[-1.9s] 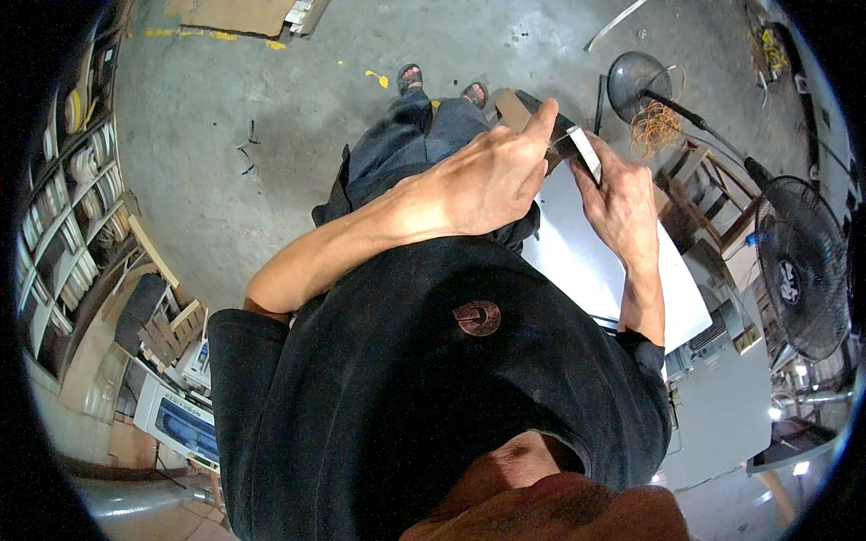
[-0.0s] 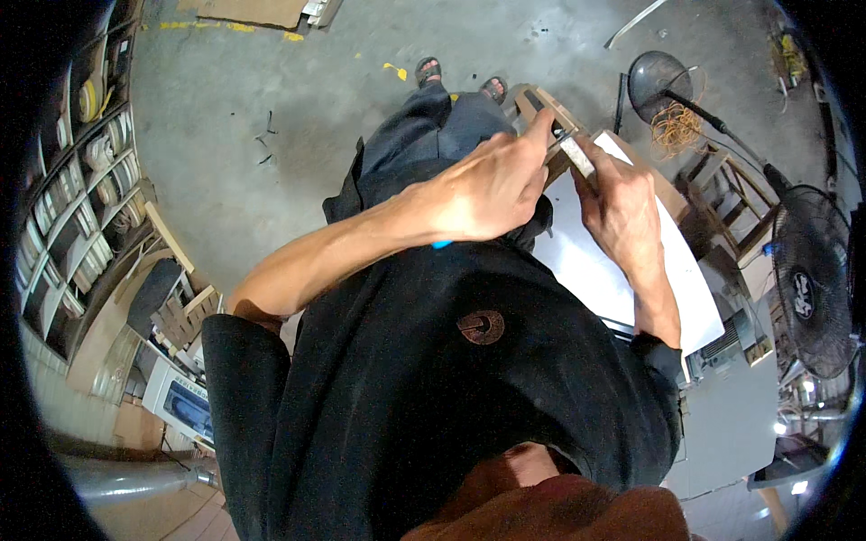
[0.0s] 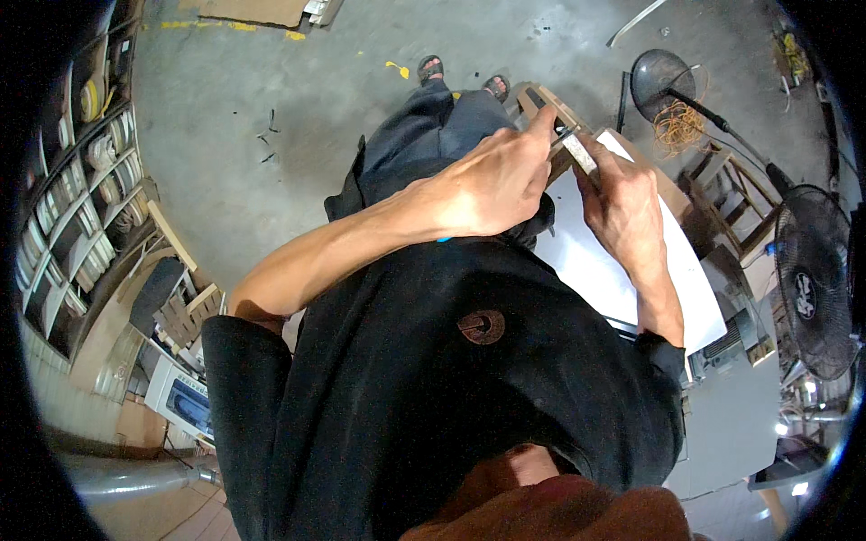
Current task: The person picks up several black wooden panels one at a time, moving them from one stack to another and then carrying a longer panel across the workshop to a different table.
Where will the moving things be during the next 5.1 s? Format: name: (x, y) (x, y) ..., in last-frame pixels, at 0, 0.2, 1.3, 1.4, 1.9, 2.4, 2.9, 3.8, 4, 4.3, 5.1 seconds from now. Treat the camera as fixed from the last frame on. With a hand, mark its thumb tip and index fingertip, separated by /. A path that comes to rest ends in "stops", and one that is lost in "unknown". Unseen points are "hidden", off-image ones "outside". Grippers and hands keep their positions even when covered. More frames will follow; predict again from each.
long black wooden panel: (574, 157) (578, 155) (579, 155) (576, 158) (585, 145) (590, 156) (584, 141) (584, 142) (597, 156) (586, 138) (587, 150)
blue utility knife: (558, 139) (563, 134) (559, 143) (557, 144) (564, 122) (587, 108) (566, 96) (568, 85) (568, 69) (575, 80) (570, 93)
white edge banding strip: (580, 154) (586, 152) (584, 153) (580, 158) (601, 144) (602, 153) (605, 133) (607, 129) (617, 122) (615, 130) (618, 145)
left hand: (539, 173)/(543, 120) (536, 156)/(545, 103) (544, 169)/(545, 117) (541, 174)/(543, 120) (553, 117)/(563, 94) (589, 120)/(583, 107) (592, 108)/(582, 100) (597, 105)/(581, 97) (599, 86)/(580, 92) (602, 102)/(589, 102) (597, 114)/(576, 119)
right hand: (583, 173)/(579, 137) (588, 173)/(587, 139) (585, 172)/(587, 140) (582, 174)/(585, 141) (597, 165)/(600, 138) (598, 169)/(602, 143) (601, 157)/(608, 146) (600, 151)/(609, 135) (609, 146)/(617, 132) (608, 155)/(619, 146) (606, 171)/(625, 172)

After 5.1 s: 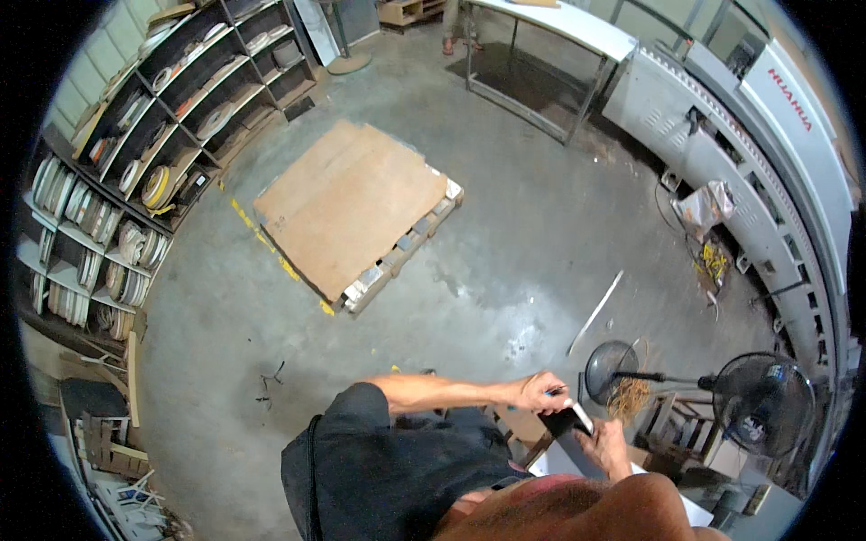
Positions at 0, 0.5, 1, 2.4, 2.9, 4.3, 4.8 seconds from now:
long black wooden panel: (563, 425) (581, 431) (588, 443) (574, 474) (571, 493) (571, 501) (555, 537)
blue utility knife: (553, 392) (544, 399) (485, 386) (481, 406) (489, 411) (546, 381) (582, 455)
white edge banding strip: (582, 415) (580, 415) (546, 394) hidden hidden hidden hidden
left hand: (569, 401)/(557, 407) (567, 402)/(558, 409) (512, 364)/(505, 377) (517, 394)/(517, 399) (526, 402)/(524, 402) (563, 401)/(562, 393) (586, 464)/(589, 454)
right hand: (576, 433)/(588, 430) (578, 433)/(586, 423) (580, 441)/(589, 429) (549, 487)/(555, 459) (519, 482)/(530, 465) (479, 478)/(477, 475) (471, 536)/(466, 528)

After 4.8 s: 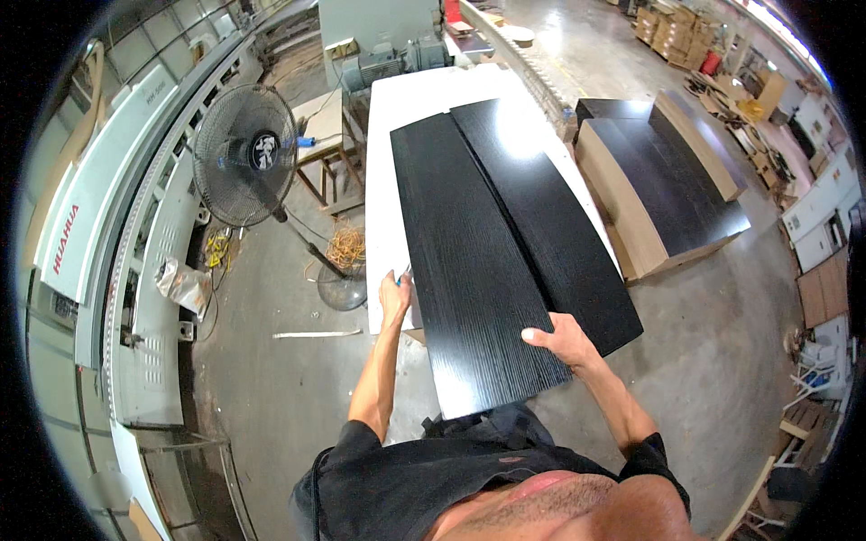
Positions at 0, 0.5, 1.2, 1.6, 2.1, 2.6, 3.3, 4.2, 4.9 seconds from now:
long black wooden panel: (467, 257) (517, 258) (785, 357) (799, 341) (808, 293) (793, 255) (779, 181) (722, 96) (682, 56)
blue utility knife: (405, 277) (447, 287) (526, 306) (526, 306) (526, 306) (526, 306) hidden hidden hidden
left hand: (407, 270)/(400, 271) (477, 256)/(478, 263) (787, 347)/(783, 325) (804, 301)/(807, 290) (817, 257)/(809, 252) (804, 224)/(800, 214) (786, 158)/(778, 149) (719, 74)/(714, 72) (672, 38)/(667, 36)
right hand: (525, 335)/(529, 331) (588, 397)/(607, 385) (785, 382)/(775, 364) (801, 377)/(793, 369) (808, 342)/(802, 340) (792, 298)/(786, 301) (784, 214)/(779, 216) (735, 121)/(730, 123) (693, 74)/(689, 75)

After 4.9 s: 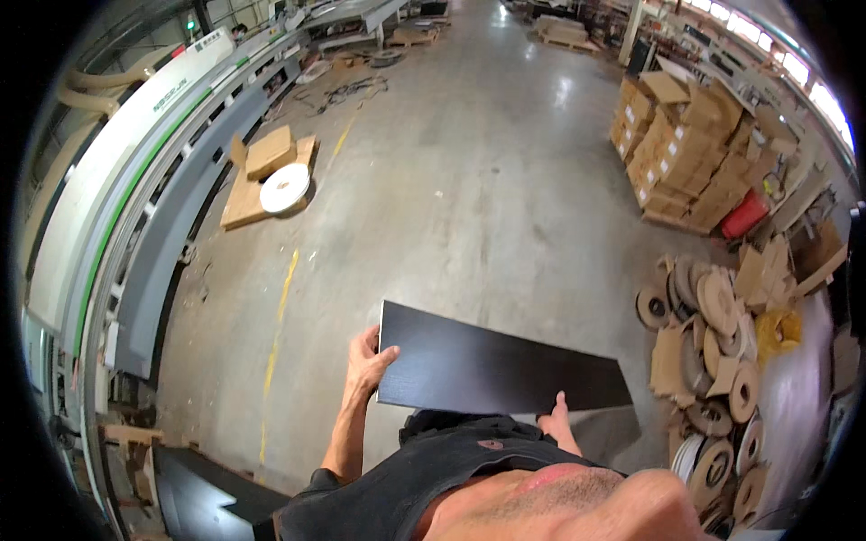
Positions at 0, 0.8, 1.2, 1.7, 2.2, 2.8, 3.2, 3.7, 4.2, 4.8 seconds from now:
long black wooden panel: (501, 368) (510, 52) (487, 34) (480, 19) (477, 1) outside outside outside outside outside
left hand: (396, 350)/(393, 324) (456, 101)/(451, 97) (450, 70)/(447, 70) (461, 40)/(459, 40) (452, 30)/(449, 30) (453, 17)/(451, 17) (447, 14)/(446, 14) (433, 26)/(432, 28) (421, 16)/(420, 18) (430, 19)/(428, 21)
right hand: (560, 390)/(544, 388) (558, 195)/(544, 198) (541, 141)/(531, 148) (527, 104)/(525, 117) (512, 68)/(507, 71) (501, 50)/(497, 56) (493, 38)/(489, 42) (474, 25)/(474, 29) (442, 21)/(443, 23) (426, 24)/(428, 26)

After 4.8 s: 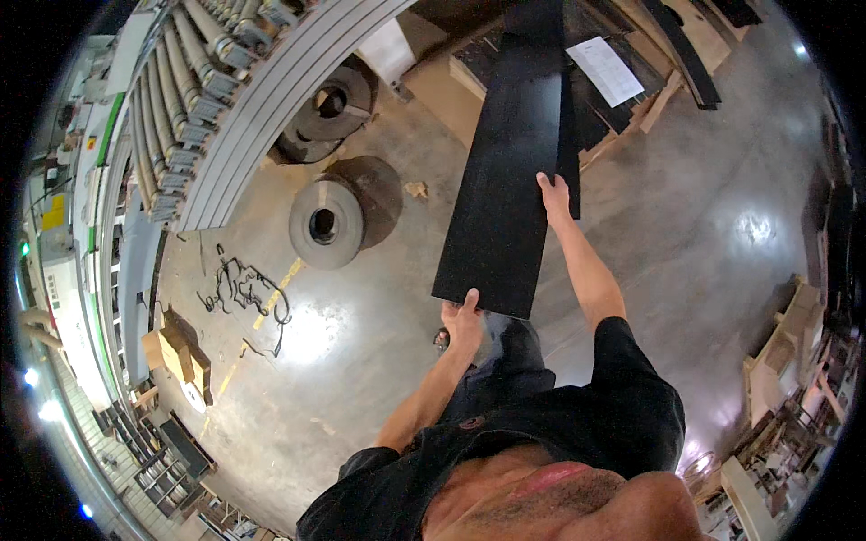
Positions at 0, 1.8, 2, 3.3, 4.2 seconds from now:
long black wooden panel: (514, 156) outside hidden hidden hidden
left hand: (475, 292)/(464, 285) outside outside (298, 486)/(300, 485) (211, 457)/(211, 456)
right hand: (539, 173)/(547, 176) (486, 358)/(489, 353) (458, 368)/(461, 367) (231, 426)/(232, 423) (207, 419)/(209, 420)

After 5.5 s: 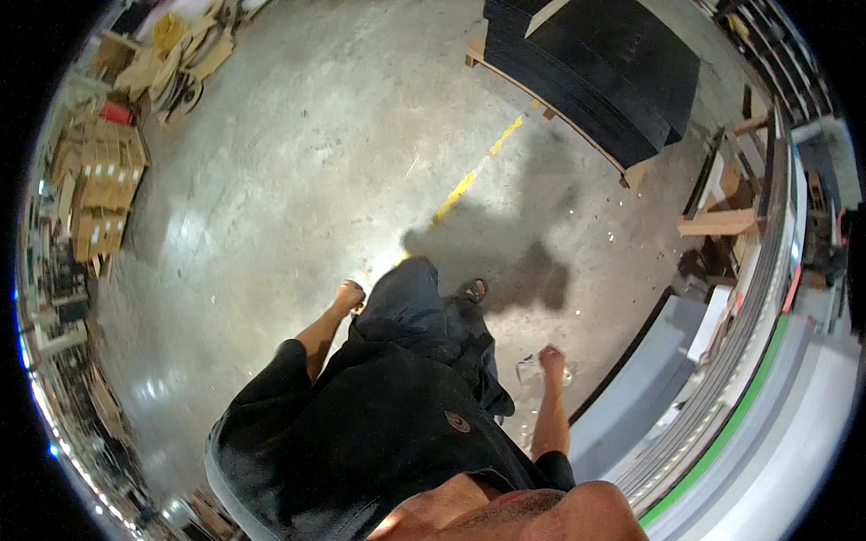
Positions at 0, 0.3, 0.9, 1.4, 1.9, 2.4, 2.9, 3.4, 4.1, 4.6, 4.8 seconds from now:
left hand: (358, 296)/(358, 299) (389, 263)/(392, 261) (451, 175)/(445, 173) (484, 172)/(478, 175) (484, 172)/(479, 176) (484, 169)/(479, 172) (478, 166)/(474, 170) (451, 167)/(447, 170) (451, 183)/(449, 184) (456, 146)/(456, 151) (462, 70)/(457, 76)
right hand: (540, 346)/(536, 347) (600, 254)/(602, 246) (546, 45)/(548, 28) (503, 7)/outside (503, 3)/outside outside outside (578, 163)/(580, 167) (597, 225)/(591, 228) (602, 156)/(598, 158) (585, 97)/(581, 99)

